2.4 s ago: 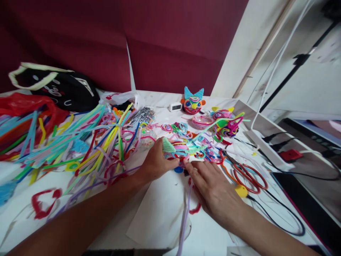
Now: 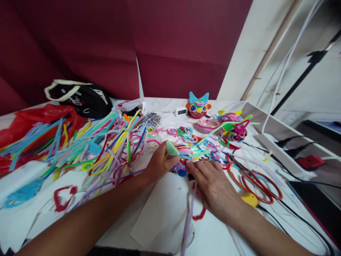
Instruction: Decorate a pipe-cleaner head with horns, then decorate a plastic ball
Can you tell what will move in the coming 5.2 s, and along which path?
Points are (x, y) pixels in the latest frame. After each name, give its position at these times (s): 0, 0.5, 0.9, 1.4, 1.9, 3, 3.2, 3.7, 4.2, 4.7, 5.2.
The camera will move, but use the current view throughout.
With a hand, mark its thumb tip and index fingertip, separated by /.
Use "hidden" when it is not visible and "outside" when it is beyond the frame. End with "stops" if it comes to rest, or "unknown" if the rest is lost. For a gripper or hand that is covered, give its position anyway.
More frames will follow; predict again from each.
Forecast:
left hand: (178, 157)/(177, 149) (179, 156)/(177, 147) (178, 158)/(177, 147) (176, 159)/(175, 151) (175, 160)/(175, 152) (181, 178)/(175, 151) (181, 178)/(175, 151) (181, 178)/(176, 150) stops
right hand: (197, 179)/(186, 164) (198, 178)/(186, 163) (200, 178)/(186, 162) (200, 178)/(186, 163) (201, 178)/(187, 162) (199, 178)/(187, 161) (199, 178)/(188, 161) (198, 180)/(188, 162) (198, 179)/(189, 162) (198, 179)/(189, 162) (201, 178)/(193, 160)

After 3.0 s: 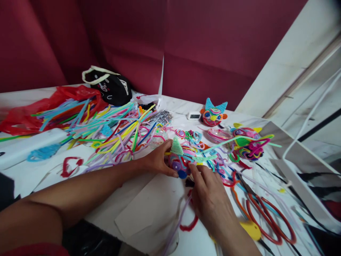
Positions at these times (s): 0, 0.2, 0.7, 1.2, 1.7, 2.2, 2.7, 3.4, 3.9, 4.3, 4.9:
pipe-cleaner head with green horns: (182, 160) (182, 160) (182, 160) (182, 160) (182, 160) (182, 160) (179, 153) (175, 142) (178, 146) (178, 147) (180, 155)
right hand: (197, 186)/(189, 164) (197, 186)/(189, 164) (195, 186)/(190, 165) (196, 186)/(190, 165) (196, 186)/(191, 165) (199, 186)/(195, 164) (221, 175)/(219, 159) (216, 174)/(211, 160) (216, 173)/(211, 162) (216, 172)/(210, 163) (217, 174)/(214, 163)

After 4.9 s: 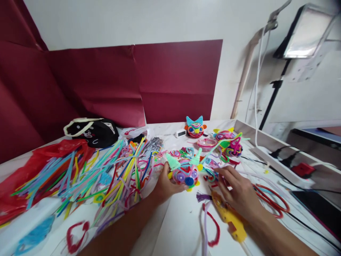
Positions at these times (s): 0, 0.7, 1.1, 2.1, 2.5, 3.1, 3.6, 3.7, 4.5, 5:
pipe-cleaner head with green horns: (185, 175) (185, 168) (187, 152) (225, 152) (230, 155) (233, 151) (229, 153) (229, 154) (213, 148) (218, 147)
left hand: (188, 188)/(177, 165) (189, 181)/(176, 160) (192, 160)/(177, 146) (236, 163)/(218, 147) (241, 170)/(220, 148) (243, 173)/(236, 156) (242, 170)/(233, 155) (239, 168)/(232, 156) (212, 150)/(213, 148) (214, 149)/(214, 148)
right hand: (219, 180)/(213, 172) (220, 182)/(213, 177) (220, 178)/(213, 175) (237, 168)/(225, 155) (240, 166)/(229, 155) (245, 162)/(230, 156) (241, 164)/(228, 157) (242, 164)/(228, 157) (236, 162)/(224, 155) (223, 174)/(215, 169)

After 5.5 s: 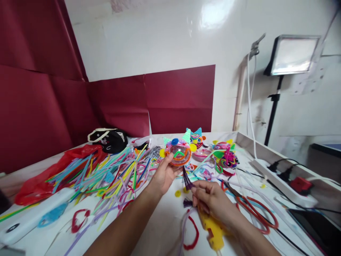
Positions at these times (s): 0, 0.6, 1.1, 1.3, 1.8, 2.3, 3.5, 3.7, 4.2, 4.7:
pipe-cleaner head with green horns: (178, 152) (170, 154) (170, 155) (170, 156) (171, 157) (173, 158) (173, 159) (175, 160) (180, 163) (181, 162)
left hand: (173, 153)/(178, 150) (164, 155)/(169, 153) (164, 156)/(170, 153) (164, 156)/(171, 153) (164, 156)/(174, 156) (166, 157)/(175, 157) (177, 169)/(177, 158) (177, 170)/(180, 161) (177, 172)/(182, 162) (177, 170)/(179, 161)
right hand: (189, 188)/(191, 196) (186, 194)/(184, 197) (186, 197)/(183, 199) (186, 197)/(184, 199) (186, 196)/(183, 198) (184, 198)/(183, 201) (191, 186)/(191, 185) (193, 184)/(193, 177) (193, 188)/(192, 173) (194, 189)/(191, 173)

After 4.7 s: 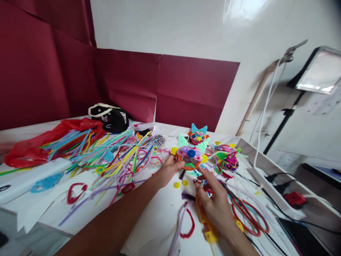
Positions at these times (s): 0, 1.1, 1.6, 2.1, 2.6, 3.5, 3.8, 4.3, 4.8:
pipe-cleaner head with green horns: (189, 156) (189, 157) (181, 151) (174, 145) (175, 147) (177, 147) (177, 146) (176, 142) (169, 132)
left hand: (185, 163)/(187, 155) (184, 162)/(186, 158) (177, 154)/(179, 149) (168, 146)/(173, 144) (172, 151)/(171, 147) (175, 154)/(172, 147) (175, 153)/(173, 145) (168, 145)/(175, 143) (159, 135)/(167, 133)
right hand: (198, 184)/(197, 169) (198, 186)/(195, 170) (198, 186)/(193, 172) (197, 187)/(191, 174) (196, 189)/(190, 175) (195, 190)/(189, 177) (198, 186)/(193, 175) (227, 178)/(223, 172) (231, 194)/(226, 190)

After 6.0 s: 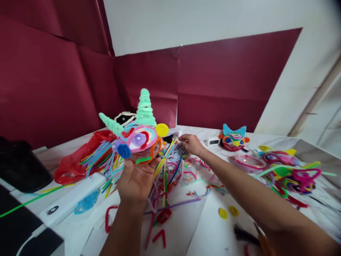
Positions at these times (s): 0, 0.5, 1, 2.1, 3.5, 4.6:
pipe-cleaner head with green horns: (137, 143) (132, 142) (136, 143) (133, 143) (187, 154) (215, 173)
purple yarn bundle: hidden hidden hidden hidden (279, 170) (306, 223)
left hand: (131, 156)/(138, 147) (125, 155)/(128, 144) (128, 153)/(129, 142) (126, 152)/(130, 144) (181, 164)/(183, 151) (215, 184)/(206, 173)
right hand: (177, 141)/(177, 139) (172, 142)/(173, 140) (170, 138)/(171, 136) (164, 141)/(164, 140) (286, 164)/(272, 150) (321, 230)/(307, 218)

